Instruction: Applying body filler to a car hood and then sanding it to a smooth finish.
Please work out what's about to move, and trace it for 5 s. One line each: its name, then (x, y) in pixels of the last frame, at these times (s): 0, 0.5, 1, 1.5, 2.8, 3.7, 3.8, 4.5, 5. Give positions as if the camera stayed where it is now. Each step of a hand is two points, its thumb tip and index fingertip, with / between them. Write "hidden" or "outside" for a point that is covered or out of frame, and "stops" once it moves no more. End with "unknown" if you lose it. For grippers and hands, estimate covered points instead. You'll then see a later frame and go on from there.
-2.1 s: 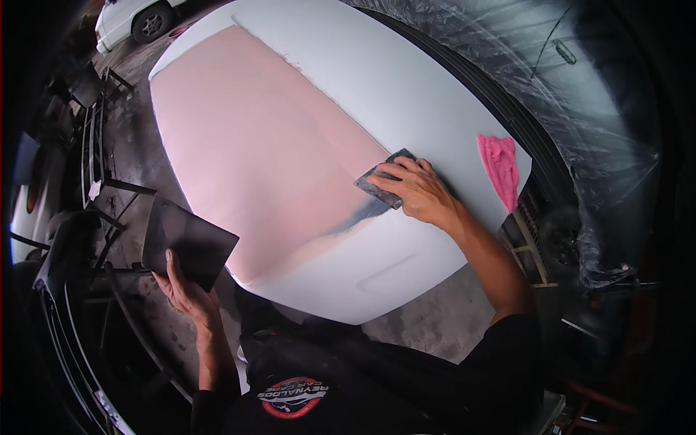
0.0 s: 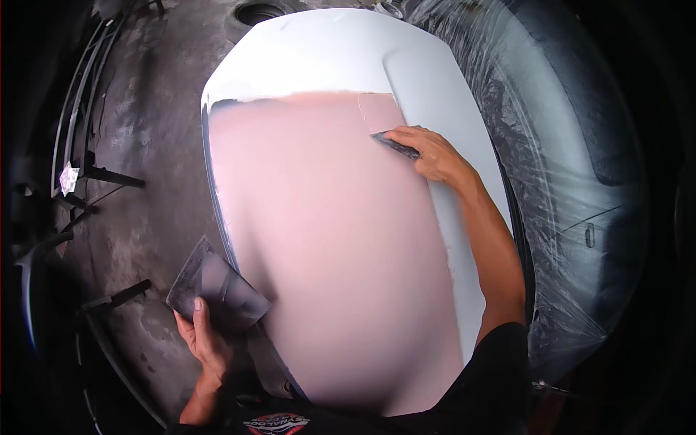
large metal filler plate: (217, 289) (220, 295) (249, 344) outside (234, 336) (235, 329) (249, 350) outside outside
small metal filler spreader: (396, 145) (375, 99) (408, 218) (439, 343) (422, 213) (403, 198) (411, 233) (441, 372) (452, 399)
left hand: (194, 301)/(189, 282) (196, 310)/(190, 289) (236, 369)/(212, 347) outside (206, 342)/(204, 310) (200, 337)/(198, 309) (217, 358)/(214, 329) outside outside
right hand: (420, 144)/(390, 125) (406, 111)/(373, 93) (436, 231)/(403, 211) (447, 351)/(429, 344) (431, 235)/(414, 207) (425, 211)/(394, 192) (429, 244)/(401, 229) (448, 377)/(432, 375) (457, 406)/(444, 400)

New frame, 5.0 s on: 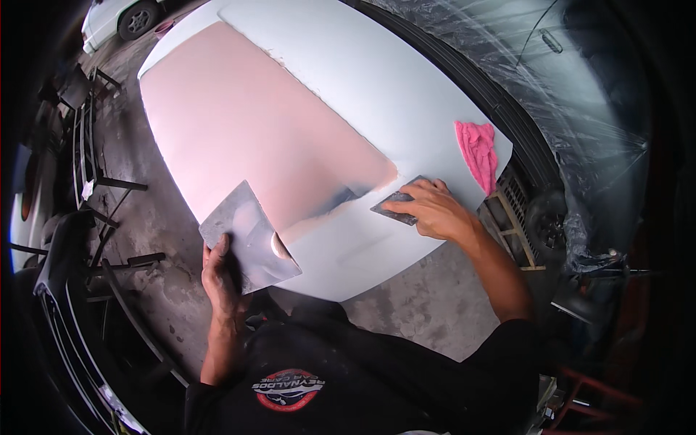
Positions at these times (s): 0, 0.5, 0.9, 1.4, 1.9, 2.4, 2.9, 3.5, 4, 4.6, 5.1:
large metal filler plate: (249, 240) (300, 227) (260, 191) (252, 221) (234, 233) (217, 242) (149, 223) (92, 225) (98, 158) (92, 122) (116, 108)
small metal filler spreader: (403, 202) (322, 261) (429, 194) (402, 199) (409, 195) (387, 183) (345, 142) (293, 87) (259, 69) (240, 39) (163, 32)
left hand: (223, 236)/(226, 216) (286, 214)/(300, 208) (241, 179)/(263, 165) (228, 216)/(247, 198) (213, 228)/(229, 211) (193, 238)/(206, 222) (130, 218)/(143, 209) (79, 223)/(88, 213) (87, 153)/(97, 148) (86, 119)/(94, 116) (108, 105)/(120, 100)
right hand: (426, 217)/(389, 205) (331, 283)/(307, 276) (431, 211)/(422, 182) (420, 213)/(402, 187) (431, 190)/(407, 175) (413, 184)/(385, 164) (367, 149)/(345, 123) (312, 95)/(295, 74) (280, 71)/(265, 54) (254, 41)/(245, 30) (165, 39)/(162, 29)

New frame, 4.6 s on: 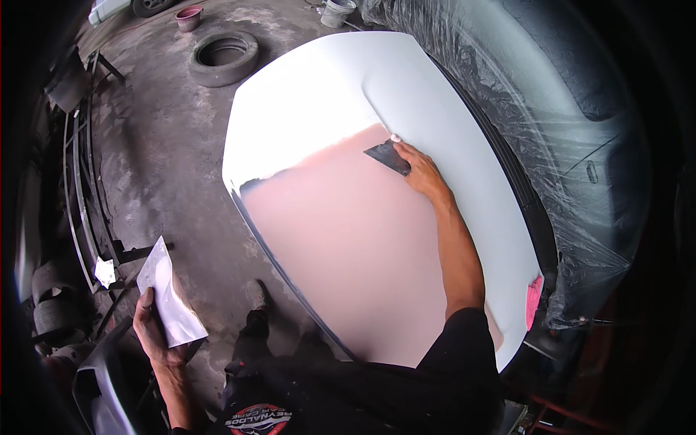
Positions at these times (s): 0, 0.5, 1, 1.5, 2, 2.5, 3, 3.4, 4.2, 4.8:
large metal filler plate: (169, 296) (223, 276) (322, 388) (302, 427) outside (413, 429) (498, 413) (508, 408) (488, 390) (541, 306)
small metal filler spreader: (388, 156) (374, 198) (397, 361) (394, 423) outside (459, 421) (496, 402) (493, 401) (531, 341) (556, 305)
left hand: (150, 288)/(162, 276) (201, 269)/(219, 252) (296, 392)/(303, 360) (290, 434)/(292, 416) outside (409, 434)/(412, 421) (498, 424)/(494, 402) (506, 414)/(506, 407) (491, 392)/(487, 377) (544, 303)/(542, 299)
right hand: (411, 174)/(397, 145) (383, 225)/(371, 187) (406, 375)/(393, 344) (400, 428)/(398, 413) outside (458, 425)/(461, 416) (483, 410)/(492, 411) (492, 403)/(495, 401) (532, 346)/(537, 334) (558, 310)/(557, 300)

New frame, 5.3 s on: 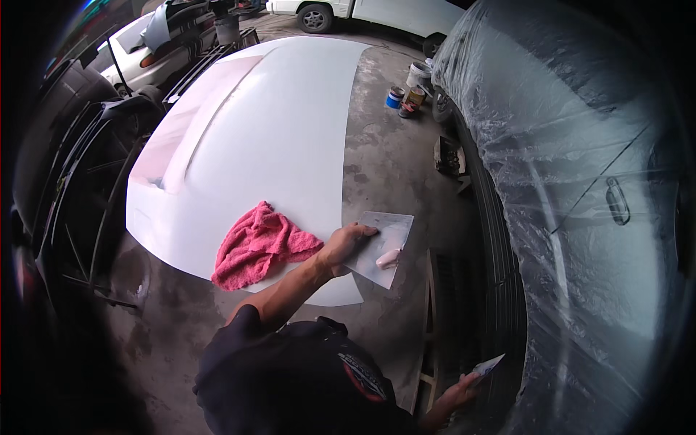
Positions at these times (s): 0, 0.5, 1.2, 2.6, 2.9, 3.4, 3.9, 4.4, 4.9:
large metal filler plate: (380, 247) (314, 215) (277, 239) (285, 241) (285, 244) (295, 276) (297, 281) (292, 255) (298, 275)
small metal filler spreader: (487, 366) (499, 266) (282, 137) (204, 158) (217, 129) (233, 120) (227, 120) (220, 128) (225, 124)
left hand: (373, 230)/(389, 234) (303, 210)/(312, 204) (265, 246)/(266, 232) (270, 247)/(264, 239) (271, 250)/(264, 243) (276, 287)/(272, 283) (281, 291)/(276, 287) (278, 262)/(269, 259) (281, 283)/(276, 281)
right hand: (477, 372)/(481, 374) (494, 266)/(497, 256) (297, 143)/(272, 138) (220, 149)/(201, 158) (234, 123)/(214, 128) (248, 112)/(227, 117) (241, 114)/(222, 120) (235, 121)/(215, 128) (241, 113)/(222, 122)

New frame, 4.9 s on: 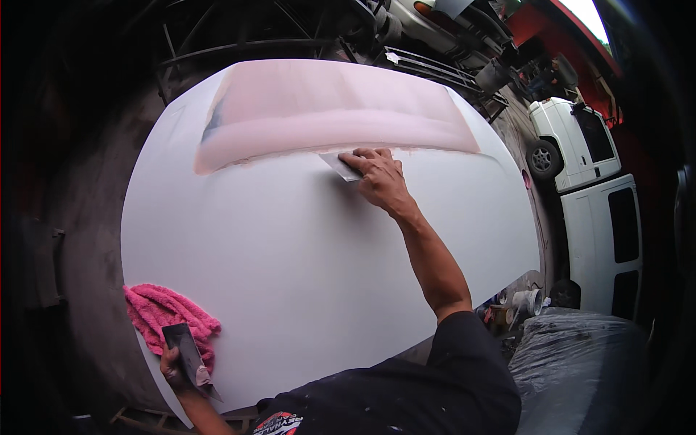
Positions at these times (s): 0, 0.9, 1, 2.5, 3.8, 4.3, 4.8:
large metal filler plate: (188, 357) (168, 347) (168, 346) (148, 347) stops
small metal filler spreader: (344, 165) (406, 157) (407, 158) (459, 166) (458, 162) (458, 165) (447, 160)
left hand: (171, 345)/(175, 333) (150, 342)/(156, 332) (149, 343)/(155, 332) (135, 348)/(136, 334) (136, 350)/(138, 335) stops
right hand: (369, 181)/(345, 158) (419, 173)/(402, 151) (419, 174)/(401, 152) (467, 177)/(457, 158) (469, 176)/(458, 156) (474, 177)/(458, 159) (457, 173)/(447, 154)

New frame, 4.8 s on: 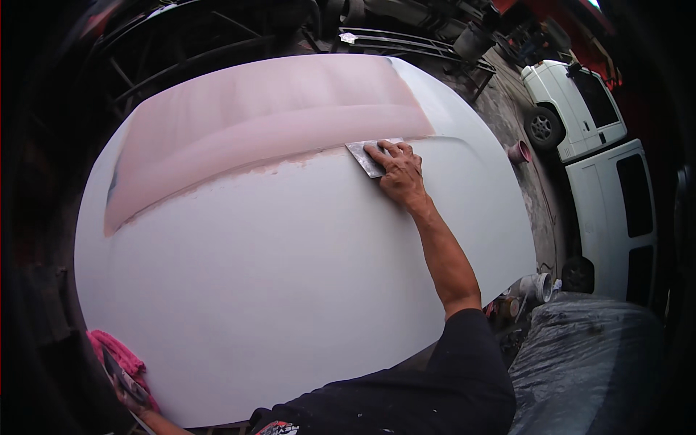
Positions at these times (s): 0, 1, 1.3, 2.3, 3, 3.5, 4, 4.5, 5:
large metal filler plate: (123, 377) (119, 380) (121, 371) hidden hidden (42, 259) (62, 143) (120, 60) (170, 30)
small metal filler spreader: (372, 157) (424, 152) (446, 150) outside (67, 365) (37, 258) (79, 159) (109, 78) (143, 64)
left hand: (115, 379)/(114, 367) (110, 368)/(110, 355) (112, 364)/(112, 350) unknown
right hand: (390, 171)/(371, 149) (441, 164)/(424, 143) (457, 162)/(439, 147) outside (77, 374)/(65, 371) (44, 279)/(34, 267) (75, 163)/(85, 147) (105, 86)/(116, 67) (137, 74)/(150, 54)

